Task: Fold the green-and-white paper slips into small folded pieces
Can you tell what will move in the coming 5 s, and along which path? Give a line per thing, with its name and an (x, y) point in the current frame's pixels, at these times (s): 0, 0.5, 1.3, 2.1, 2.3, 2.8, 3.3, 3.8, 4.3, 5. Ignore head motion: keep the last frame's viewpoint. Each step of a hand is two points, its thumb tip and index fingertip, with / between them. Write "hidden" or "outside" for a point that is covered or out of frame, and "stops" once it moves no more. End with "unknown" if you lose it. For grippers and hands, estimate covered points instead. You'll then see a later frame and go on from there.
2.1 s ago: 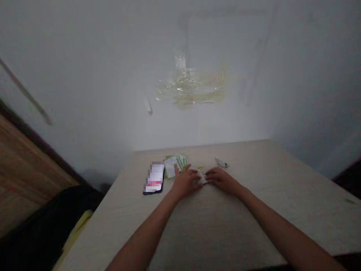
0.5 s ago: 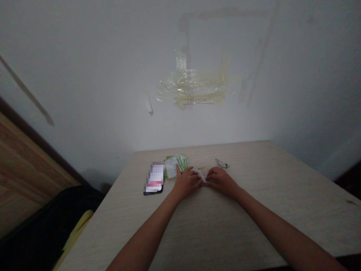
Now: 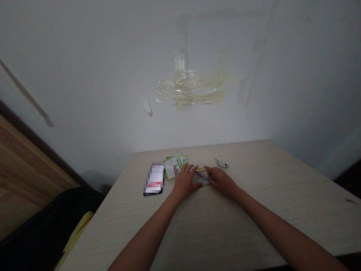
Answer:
left hand: (202, 184)/(198, 167) (200, 184)/(202, 177) (202, 187)/(202, 178) (200, 181)/(200, 180) (200, 180)/(200, 179) (202, 177)/(202, 168) (201, 177)/(202, 176) (201, 178)/(203, 175) (201, 178)/(203, 175) (202, 181)/(204, 181)
right hand: (209, 178)/(204, 169) (214, 177)/(209, 176) (210, 186)/(206, 179) (210, 179)/(208, 179) (211, 179)/(209, 178) (210, 173)/(207, 168) (209, 173)/(208, 172) (208, 176)/(206, 175) stops

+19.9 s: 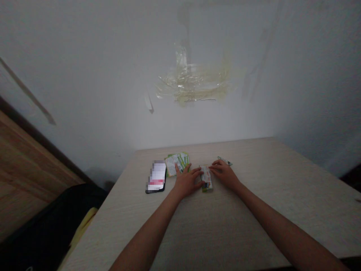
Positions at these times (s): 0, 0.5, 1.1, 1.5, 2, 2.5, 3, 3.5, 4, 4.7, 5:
left hand: (205, 183)/(205, 173) (205, 182)/(205, 171) (204, 181)/(205, 171) (203, 176)/(204, 168) (202, 177)/(204, 171) (202, 177)/(204, 172) (202, 177)/(203, 171) (202, 177)/(203, 172) (203, 177)/(203, 171) (206, 184)/(204, 171) (206, 184)/(205, 171)
right hand: (211, 170)/(208, 168) (210, 174)/(208, 175) (212, 180)/(210, 182) (210, 173)/(208, 174) (210, 174)/(207, 174) (212, 177)/(210, 179) (214, 182)/(212, 185) (214, 185)/(214, 188) (213, 183)/(214, 184) (213, 183)/(211, 183) (213, 181)/(210, 181)

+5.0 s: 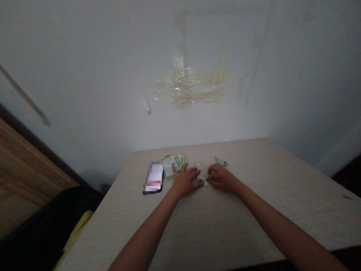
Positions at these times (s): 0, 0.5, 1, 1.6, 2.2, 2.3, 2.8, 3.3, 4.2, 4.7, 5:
left hand: (203, 184)/(202, 171) (204, 184)/(202, 172) (204, 184)/(202, 172) (204, 184)/(203, 173) (204, 184)/(203, 173) (204, 184)/(203, 174) (203, 184)/(203, 173) (203, 182)/(203, 172) (200, 176)/(199, 168) stops
right hand: (210, 181)/(207, 181) (208, 175)/(207, 175) (206, 172)/(205, 171) (207, 173)/(207, 175) (206, 169)/(204, 168) (206, 168)/(204, 167) (206, 168)/(204, 166) (207, 170)/(206, 173) (208, 179)/(207, 182) (207, 177)/(203, 176) (207, 180)/(204, 182)

